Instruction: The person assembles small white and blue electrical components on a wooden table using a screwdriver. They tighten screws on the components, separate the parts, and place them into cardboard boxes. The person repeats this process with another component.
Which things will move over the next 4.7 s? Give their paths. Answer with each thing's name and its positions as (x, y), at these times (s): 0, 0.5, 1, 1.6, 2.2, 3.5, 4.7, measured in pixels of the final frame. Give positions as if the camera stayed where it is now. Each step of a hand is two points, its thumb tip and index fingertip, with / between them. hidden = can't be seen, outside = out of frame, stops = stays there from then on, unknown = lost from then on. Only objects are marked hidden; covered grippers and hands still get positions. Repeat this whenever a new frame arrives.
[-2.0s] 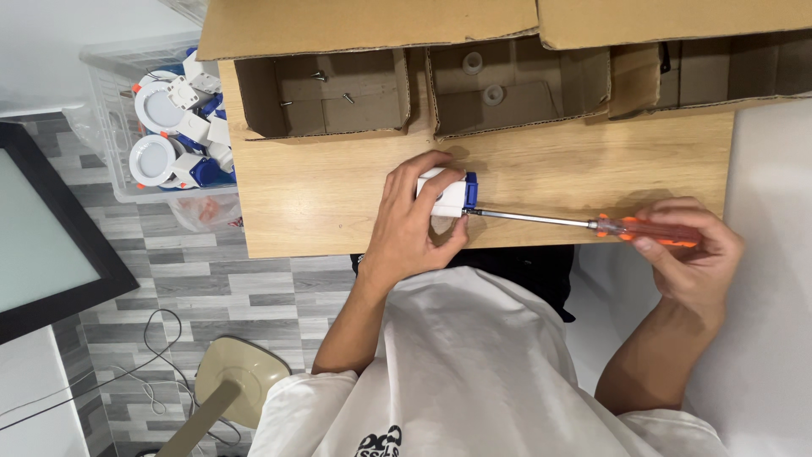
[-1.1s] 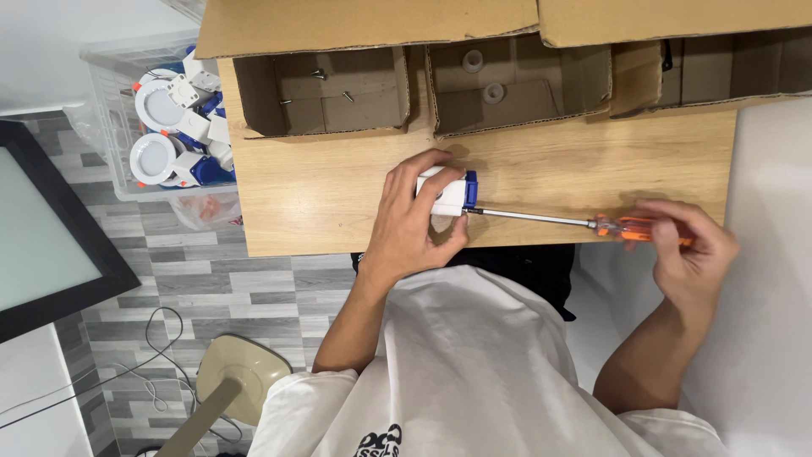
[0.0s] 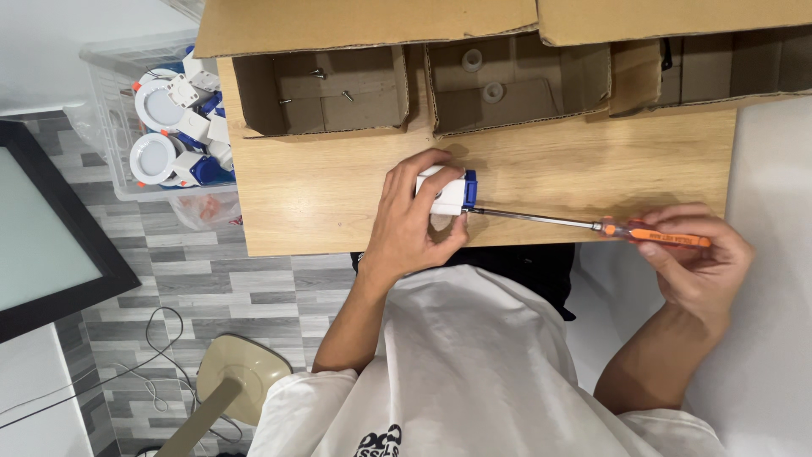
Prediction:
orange-handled screwdriver: (604, 227) (600, 228) (599, 228) (603, 227) (608, 243) (646, 202) (618, 229)
white and blue electrical socket: (447, 190) (446, 191) (446, 190) (447, 191) (448, 188) (448, 188) (449, 218)
small metal screw: (464, 209) (464, 210) (465, 210) (465, 211) (460, 249) (357, 90) (357, 90)
left hand: (463, 213)/(458, 173) (464, 214)/(459, 173) (463, 215)/(458, 172) (464, 214)/(459, 173) (461, 269)/(453, 233) (447, 207)/(440, 192) (480, 235)/(478, 209)
right hand: (640, 246)/(663, 230) (642, 235)/(652, 222) (647, 224)/(645, 214) (642, 238)/(654, 226) (650, 260)/(668, 258) (696, 224)/(702, 221) (692, 234)/(682, 226)

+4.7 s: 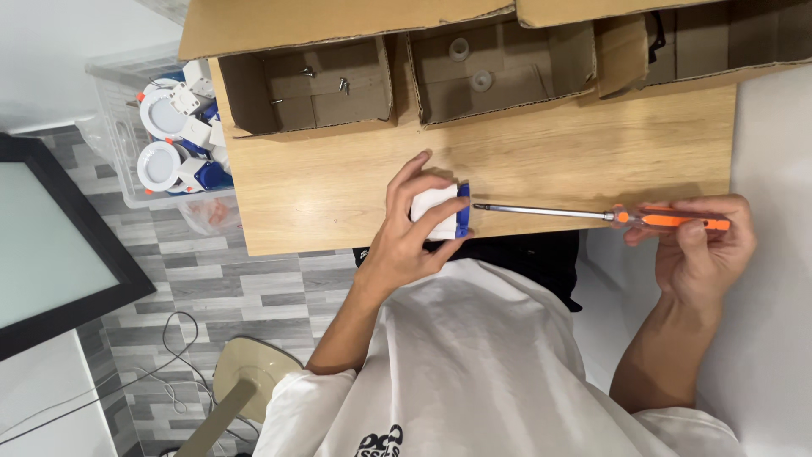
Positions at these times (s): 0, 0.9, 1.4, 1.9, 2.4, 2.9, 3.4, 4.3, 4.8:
orange-handled screwdriver: (617, 217) (605, 227) (605, 228) (605, 230) (604, 231) (597, 231) stops
right hand: (692, 219)/(683, 211) (676, 232)/(668, 218) (677, 232)/(667, 220) (670, 228)/(667, 223) (669, 226)/(663, 223) (647, 225)/(646, 229) (636, 251)/(642, 207) (641, 217)/(633, 213) (641, 234)/(635, 205)

